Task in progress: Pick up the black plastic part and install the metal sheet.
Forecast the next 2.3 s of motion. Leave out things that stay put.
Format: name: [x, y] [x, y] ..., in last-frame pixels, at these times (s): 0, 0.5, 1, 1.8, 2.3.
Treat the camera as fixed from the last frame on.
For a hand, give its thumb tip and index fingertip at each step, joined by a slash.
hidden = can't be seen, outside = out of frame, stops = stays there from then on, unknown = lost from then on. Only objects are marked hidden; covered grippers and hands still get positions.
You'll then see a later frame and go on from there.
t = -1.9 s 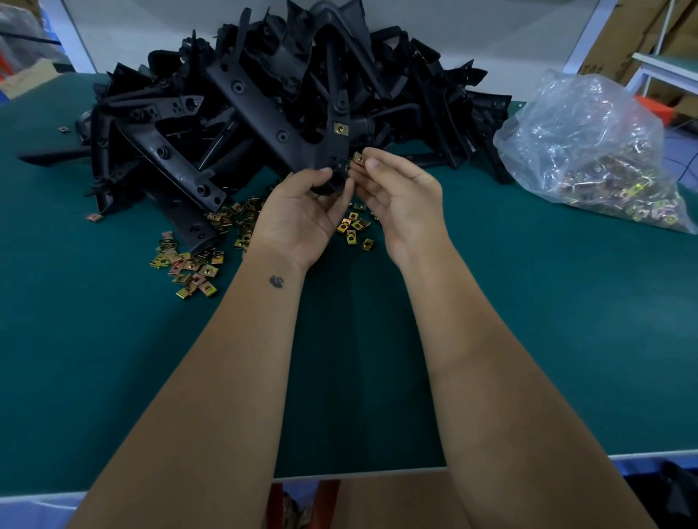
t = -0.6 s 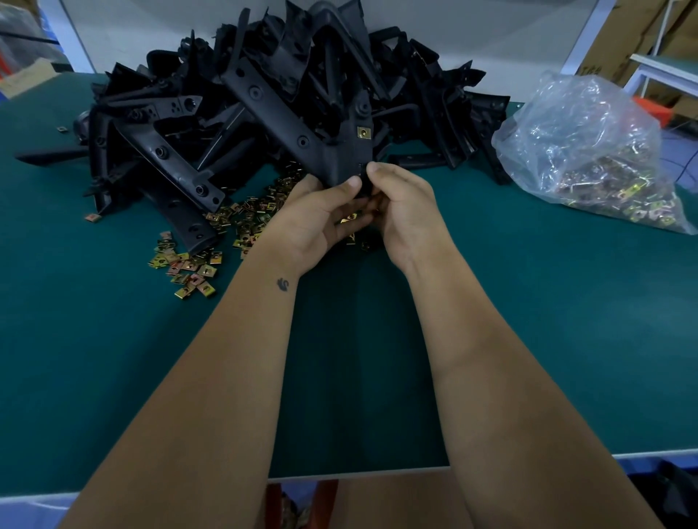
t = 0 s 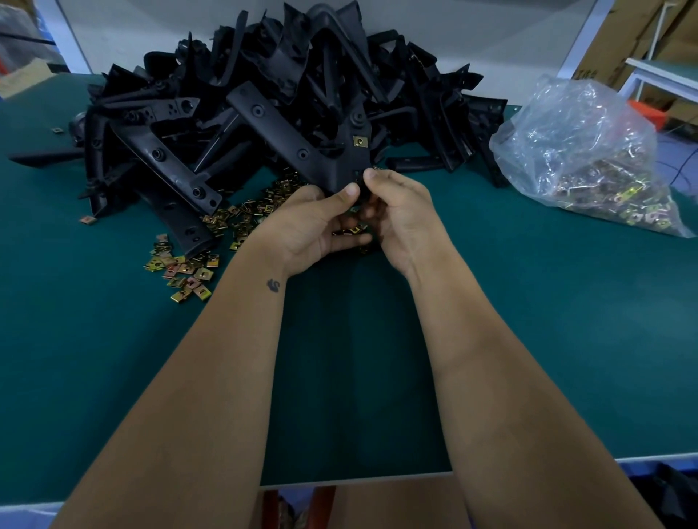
left hand: [358, 185]/[368, 188] [355, 190]/[370, 195] [359, 195]/[358, 199] [346, 178]/[352, 163] [348, 185]/[352, 155]
right hand: [361, 176]/[363, 187] [359, 178]/[362, 192] [362, 183]/[370, 197] [376, 158]/[351, 189] [343, 166]/[346, 187]

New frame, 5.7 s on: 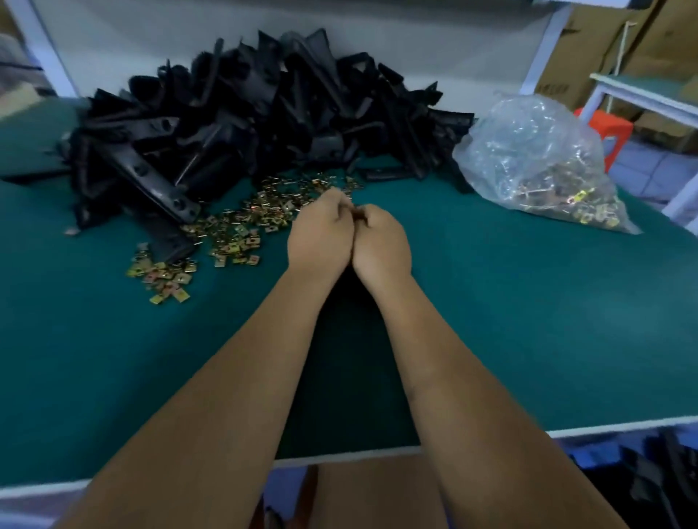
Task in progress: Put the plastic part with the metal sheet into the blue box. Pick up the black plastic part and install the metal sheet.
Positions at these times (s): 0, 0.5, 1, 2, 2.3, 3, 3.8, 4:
black V-shaped plastic part: hidden [211, 140] [207, 139] [302, 162] [319, 155] [315, 180] [292, 206] [285, 185]
black angled plastic part: hidden hidden hidden [336, 121] [349, 121] [402, 138] [351, 147] [358, 153]
left hand: [338, 208]/[351, 214] [184, 195]/[174, 166] [167, 173]/[174, 148] [296, 188]/[307, 178] [287, 189]/[305, 176] [274, 175]/[278, 159] [224, 174]/[226, 167] [211, 150]/[221, 155]

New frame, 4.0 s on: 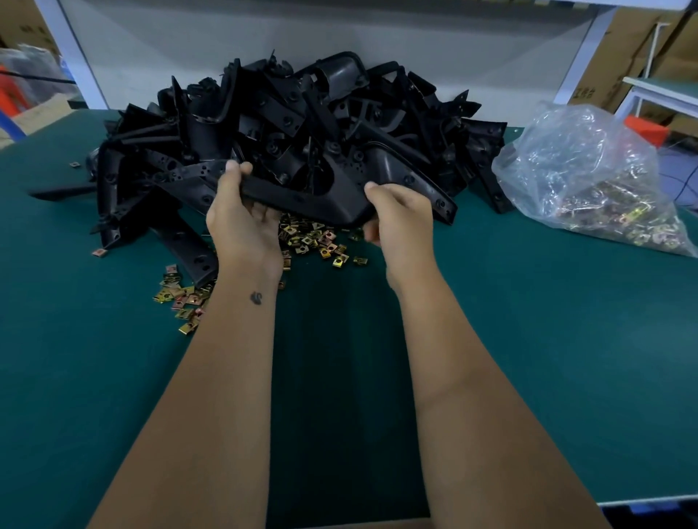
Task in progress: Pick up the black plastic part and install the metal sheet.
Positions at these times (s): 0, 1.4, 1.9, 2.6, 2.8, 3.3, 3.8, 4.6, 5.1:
black V-shaped plastic part: [318, 205] [306, 194] [308, 195] [307, 193] [306, 193] [311, 196] [313, 195] [303, 192] [261, 181]
small brass metal clip: hidden [365, 188] [362, 189] hidden hidden hidden hidden [345, 188] [296, 159]
left hand: [242, 169]/[254, 175] [335, 188]/[326, 186] [340, 188]/[331, 189] [341, 189]/[338, 189] [343, 192]/[335, 190] [345, 195]/[337, 185] [350, 196]/[341, 188] [338, 189]/[334, 189] [291, 172]/[298, 166]
right hand: [369, 183]/[378, 213] [369, 197]/[365, 185] [362, 196]/[364, 185] [355, 195]/[361, 180] [352, 198]/[356, 182] [354, 200]/[360, 183] [350, 200]/[362, 184] [351, 192]/[347, 191] [329, 243]/[334, 238]

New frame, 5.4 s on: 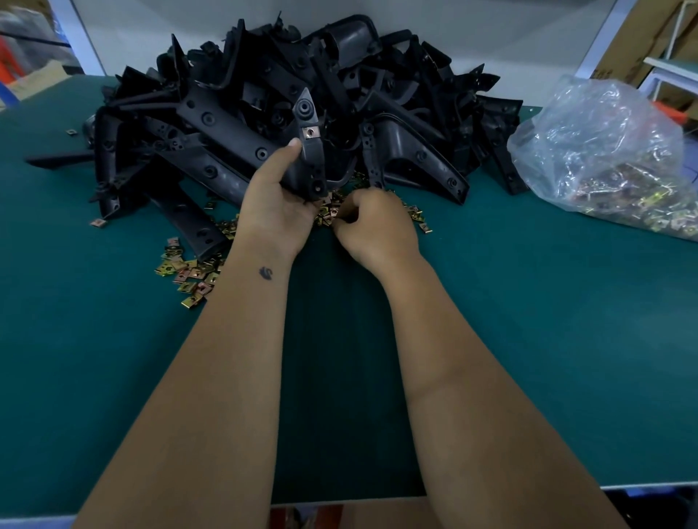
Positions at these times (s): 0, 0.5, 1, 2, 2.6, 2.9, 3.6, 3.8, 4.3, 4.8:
black V-shaped plastic part: [270, 155] [273, 156] [288, 161] [290, 156] [304, 163] [311, 161] [318, 157] [315, 154] [314, 154] [319, 158]
small brass metal clip: [312, 132] [313, 132] [327, 134] [332, 136] [344, 137] [353, 143] [359, 138] [359, 137] [359, 141] [366, 150]
small brass metal clip: hidden [334, 198] [347, 165] [357, 174] [352, 175] hidden hidden hidden hidden hidden
left hand: [304, 146]/[309, 140] [308, 147]/[315, 139] [337, 170]/[309, 152] [335, 165]/[304, 148] [341, 164]/[328, 148] [348, 165]/[333, 147] [344, 162]/[340, 143] [344, 162]/[336, 143] [342, 163]/[332, 147] [347, 169]/[336, 151]
right hand: [334, 218]/[339, 217] [342, 208]/[340, 200] [357, 173]/[355, 160] [364, 180]/[357, 171] [353, 179]/[351, 169] [347, 178]/[355, 160] [357, 170]/[363, 154] [354, 177]/[361, 156] [350, 182]/[359, 166] [348, 185]/[348, 168]

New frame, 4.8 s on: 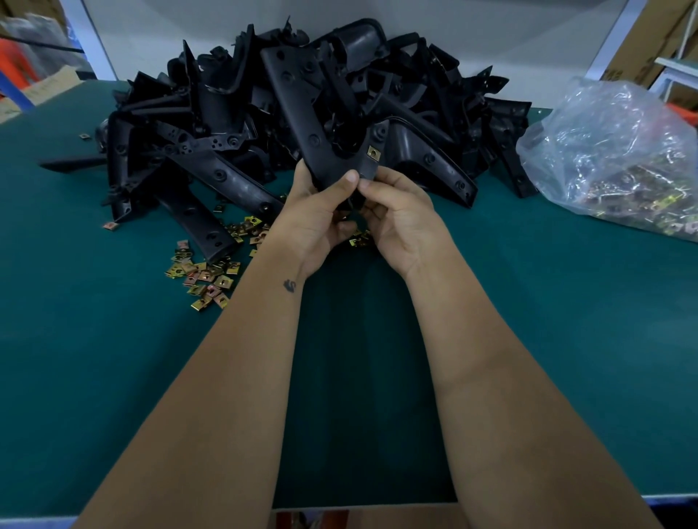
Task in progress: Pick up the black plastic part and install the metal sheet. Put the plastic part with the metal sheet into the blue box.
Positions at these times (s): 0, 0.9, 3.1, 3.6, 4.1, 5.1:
black V-shaped plastic part: [327, 161] [302, 164] hidden hidden hidden hidden
black angled plastic part: [421, 153] [421, 153] [421, 153] [421, 153] [421, 153] [407, 144]
small brass metal clip: [374, 154] [346, 136] hidden hidden hidden hidden
left hand: [355, 172]/[345, 154] [336, 191]/[363, 178] outside outside [410, 235]/[438, 231] [349, 188]/[324, 134]
right hand: [357, 188]/[356, 171] [336, 173]/[353, 195] unknown

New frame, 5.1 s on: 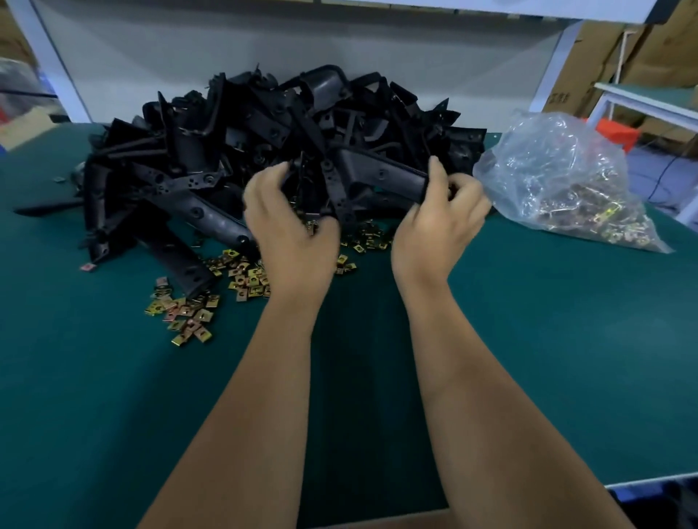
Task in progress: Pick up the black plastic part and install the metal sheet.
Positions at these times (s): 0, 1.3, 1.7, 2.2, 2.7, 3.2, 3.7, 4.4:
black angled plastic part: [373, 175] [281, 201] [280, 202] [285, 202] [288, 206] stops
small brass metal clip: hidden hidden [345, 213] [349, 201] [353, 192] [347, 195] [343, 199] hidden
left hand: [320, 219]/[293, 172] [316, 217]/[313, 213] [319, 213]/[318, 209] [323, 209]/[327, 208] [322, 202]/[332, 202] [323, 202]/[333, 203] [322, 203]/[332, 206] [327, 203]/[339, 204]
right hand: [437, 211]/[444, 160] [347, 242]/[340, 234] [354, 213]/[352, 201] [346, 214]/[346, 195] [353, 202]/[352, 195] [350, 200]/[348, 197] [344, 206]/[343, 202] [346, 206]/[341, 203]

